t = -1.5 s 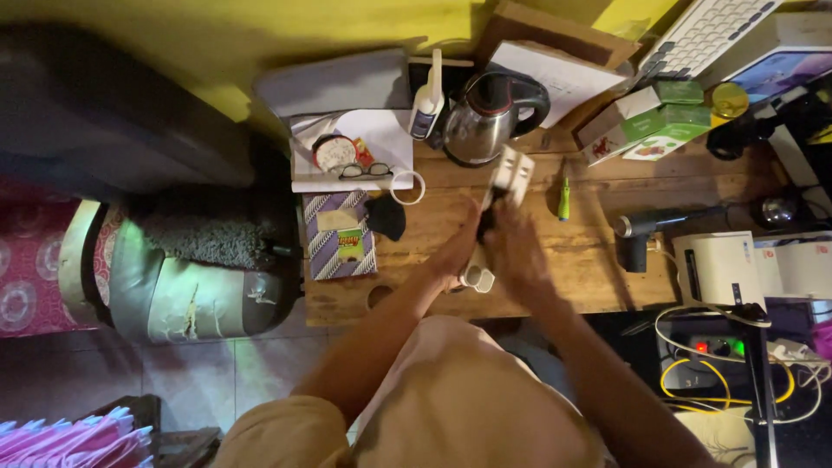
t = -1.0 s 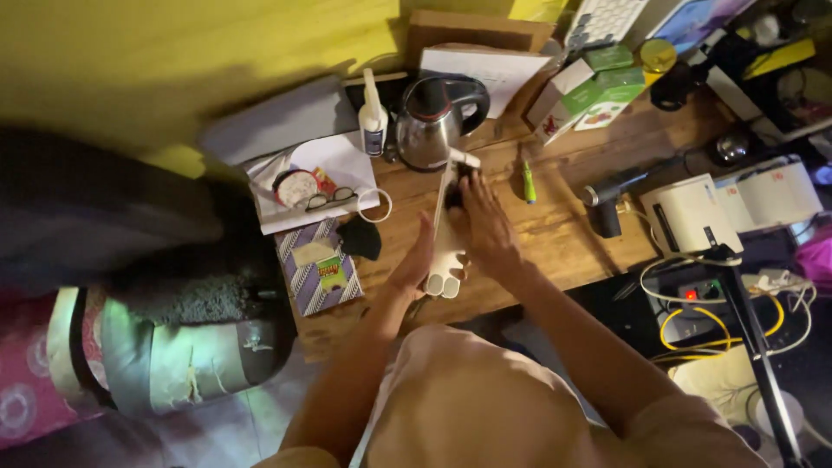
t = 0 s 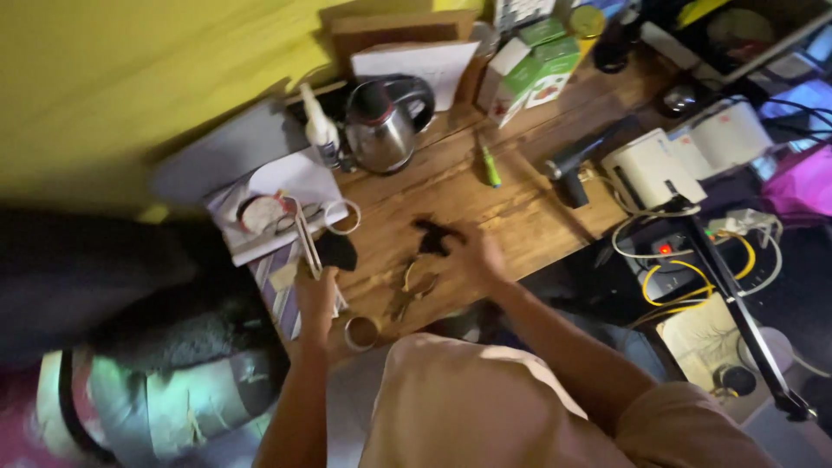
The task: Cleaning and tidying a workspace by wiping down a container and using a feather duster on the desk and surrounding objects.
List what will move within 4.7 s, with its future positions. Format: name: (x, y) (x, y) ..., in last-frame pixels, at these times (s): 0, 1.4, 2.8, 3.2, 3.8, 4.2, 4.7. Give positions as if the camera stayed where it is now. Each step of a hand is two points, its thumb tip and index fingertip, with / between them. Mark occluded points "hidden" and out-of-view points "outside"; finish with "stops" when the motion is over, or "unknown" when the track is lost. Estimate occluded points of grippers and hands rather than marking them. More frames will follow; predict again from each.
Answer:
white folding laptop stand: (309, 250) (299, 290) (299, 290) (299, 290) (299, 290) hidden hidden
small black cloth: (435, 237) (421, 241) (479, 208) (510, 196) (532, 198) (643, 165) (749, 184)
pliers: (411, 291) (389, 291) (469, 233) (491, 219) (508, 232) (553, 209) (659, 163)
left hand: (333, 265)/(315, 260) (423, 310)/(390, 274) (455, 211)/(476, 225) (475, 209)/(493, 222) (492, 212)/(505, 231) (530, 194)/(541, 208) (626, 165)/(621, 180)
right hand: (445, 242)/(442, 229) (432, 237)/(431, 224) (484, 222)/(485, 209) (513, 195)/(514, 190) (527, 199)/(532, 194) (657, 163)/(666, 152) (749, 180)/(752, 180)

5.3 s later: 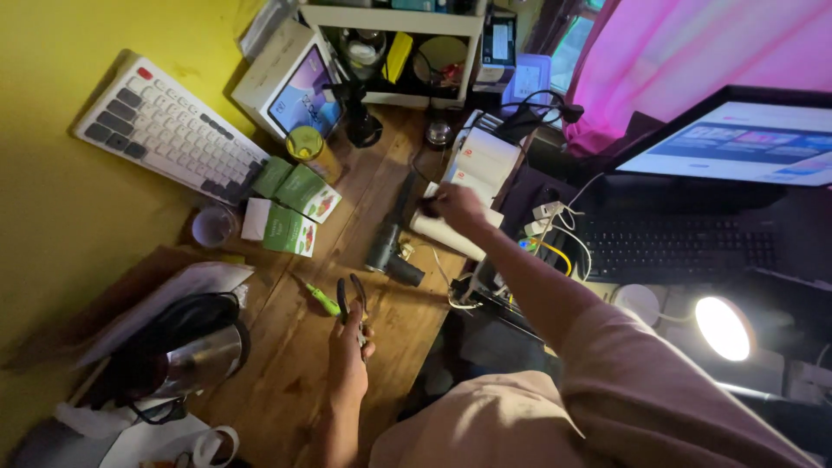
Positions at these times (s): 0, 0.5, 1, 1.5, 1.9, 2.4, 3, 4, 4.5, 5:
small black cloth: (430, 205) (436, 198) (449, 191) (434, 200) (426, 184) (428, 185) (422, 185) (451, 228) (451, 234) (486, 204)
pliers: (355, 309) (371, 281) (418, 222) (414, 212) (408, 209) (405, 209) (404, 210) (397, 213) (397, 216) (406, 215)
left hand: (354, 305)/(362, 310) (373, 281)/(379, 289) (436, 230)/(432, 228) (431, 218)/(427, 211) (427, 213)/(426, 213) (421, 215)/(418, 215) (418, 214)/(417, 212) (412, 216)/(411, 215) (412, 217)/(411, 215) (421, 216)/(419, 214)
right hand: (432, 206)/(432, 202) (445, 232)/(435, 205) (467, 225)/(451, 203) (448, 238)/(440, 215) (431, 217)/(425, 189) (434, 212)/(433, 182) (427, 217)/(429, 183) (462, 257)/(452, 231) (467, 268)/(451, 237) (466, 231)/(485, 205)

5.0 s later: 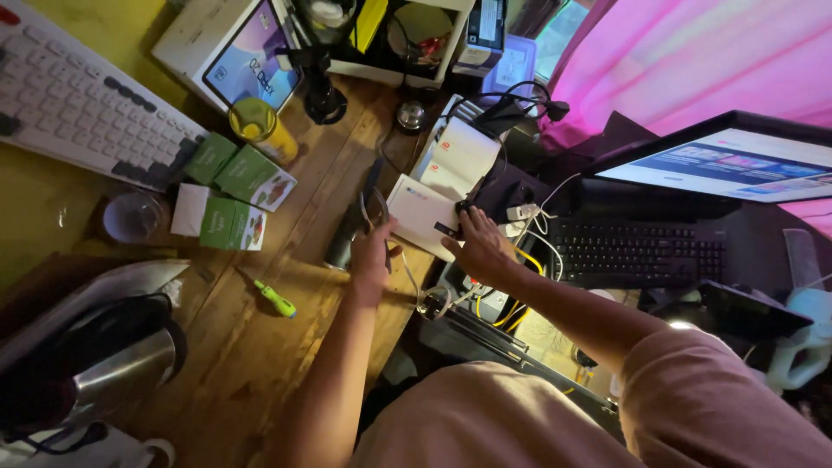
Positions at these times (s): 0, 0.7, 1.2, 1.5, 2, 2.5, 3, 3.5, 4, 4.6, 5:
small black cloth: (464, 209) (469, 136) (452, 122) (486, 146) (420, 199) (411, 204) (418, 206) (416, 214) stops
pliers: (376, 218) (375, 218) (378, 220) (387, 204) (394, 184) (385, 187) (393, 186) (391, 194) stops
white label paper roll: (467, 148) (467, 148) (467, 148) (467, 148) (467, 148) (471, 129) (468, 131) (461, 140) (457, 133) (457, 130) (451, 124)
left hand: (393, 221)/(390, 217) (392, 221)/(390, 213) (395, 223)/(390, 215) (414, 212)/(406, 204) (425, 196)/(408, 186) (413, 200)/(401, 196) (421, 202)/(409, 193) (417, 210)/(405, 205) stops
right hand: (442, 239)/(463, 209) (465, 180)/(471, 144) (447, 142)/(457, 120) (496, 126)/(503, 121) (476, 147)/(474, 149) (503, 155)/(510, 124) (502, 152)/(518, 128) (503, 138)/(500, 150) (473, 145)/(494, 129) (463, 139)/(485, 106) (448, 121)/(479, 109)

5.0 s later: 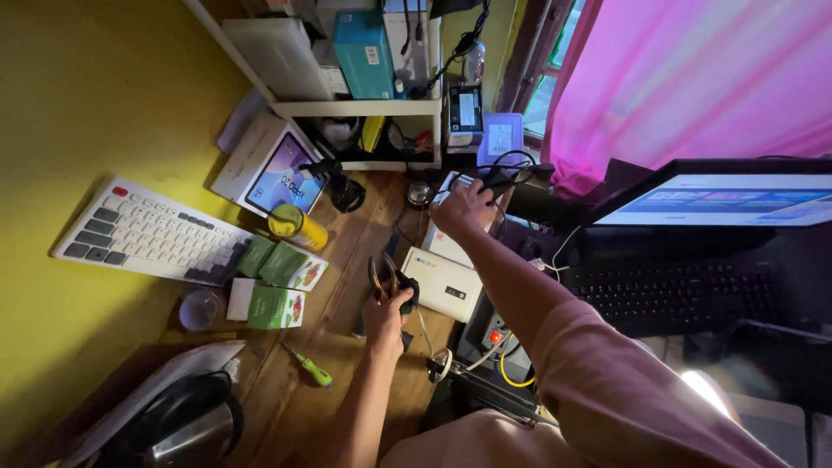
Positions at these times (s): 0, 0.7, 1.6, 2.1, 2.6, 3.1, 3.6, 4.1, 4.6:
small black cloth: (408, 292) (403, 295) (362, 301) (367, 279) (335, 368) (277, 436) (310, 372) (364, 257) (375, 156)
pliers: (383, 281) (379, 283) (338, 299) (317, 359) (289, 409) (246, 429) (287, 330) (345, 232) (384, 124)
white label paper roll: (450, 202) (451, 208) (468, 205) stops
left hand: (410, 291)/(399, 285) (404, 293)/(395, 287) (329, 292)/(346, 291) (326, 355)/(331, 355) (293, 409)/(298, 400) (225, 447)/(257, 413) (243, 433)/(269, 409) (276, 399)/(287, 384) (301, 392)/(311, 385)
right hand: (432, 208)/(460, 193) (435, 213)/(455, 192) (365, 289)/(361, 286) (366, 261)/(364, 260) (305, 366)/(311, 348) (263, 464)/(280, 440) (284, 360)/(298, 362) (344, 240)/(354, 244) (376, 177)/(382, 151)

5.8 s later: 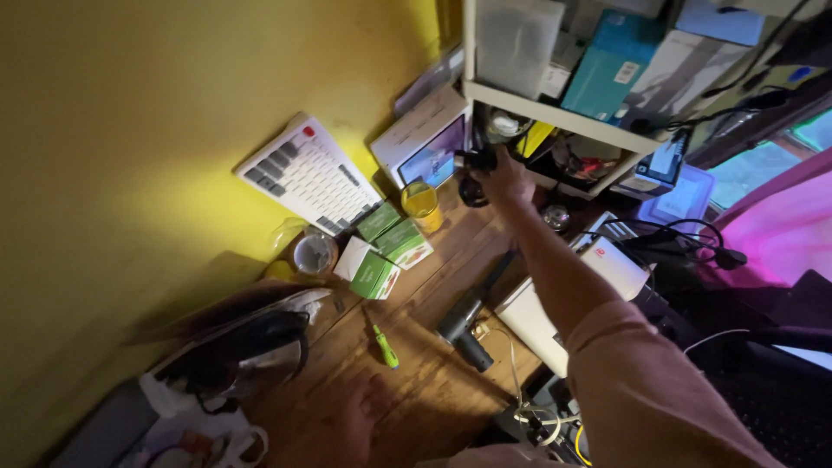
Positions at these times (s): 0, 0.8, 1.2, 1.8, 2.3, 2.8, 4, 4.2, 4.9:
small black cloth: (485, 160) (531, 173) (530, 180) (406, 206) (455, 210) (362, 352) outside outside outside
black round-base phone holder: (473, 179) (520, 191) (517, 197) (513, 203) stops
yellow canister: (421, 208) (421, 208) (421, 208) (412, 208) (451, 215) (377, 359) (319, 425) (309, 439) (304, 437)
left hand: (362, 417)/(370, 407) (357, 390)/(365, 384) (356, 387)/(365, 380) (351, 398)/(360, 390) (360, 405)/(360, 393) (366, 422)/(327, 364) outside outside outside
right hand: (469, 172)/(498, 147) (523, 181)/(536, 167) (521, 191)/(542, 161) (409, 237)/(413, 187) (432, 238)/(440, 199) (347, 401)/(350, 353) outside outside outside

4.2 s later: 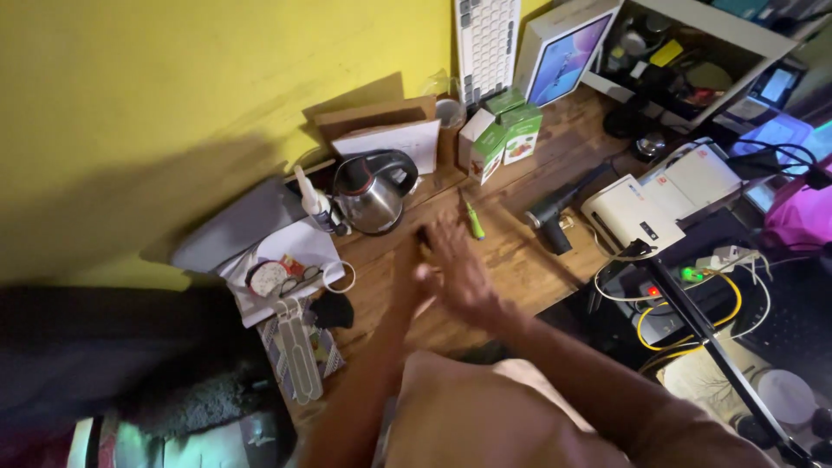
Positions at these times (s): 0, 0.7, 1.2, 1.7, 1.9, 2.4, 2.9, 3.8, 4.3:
small black cloth: (426, 239) (464, 214) (454, 200) (469, 251) (466, 255) (462, 266) (445, 238) (459, 248) (427, 233)
yellow canister: (426, 250) (443, 232) (447, 216) (456, 217) (459, 216) (435, 215) (442, 232) (423, 213) (421, 203)
left hand: (452, 270)/(438, 234) (464, 235)/(462, 211) (455, 231)/(445, 200) (464, 229)/(442, 196) (467, 231)/(447, 198) (456, 222)/(437, 209) (415, 212)/(433, 211) (381, 196)/(408, 188) (409, 201)/(426, 193)
right hand: (429, 254)/(440, 217) (432, 266)/(457, 216) (435, 245)/(465, 196) (493, 224)/(480, 218) (489, 227)/(474, 217) (465, 249)/(464, 228) (435, 276)/(434, 239) (421, 269)/(455, 211) (416, 280)/(444, 210)

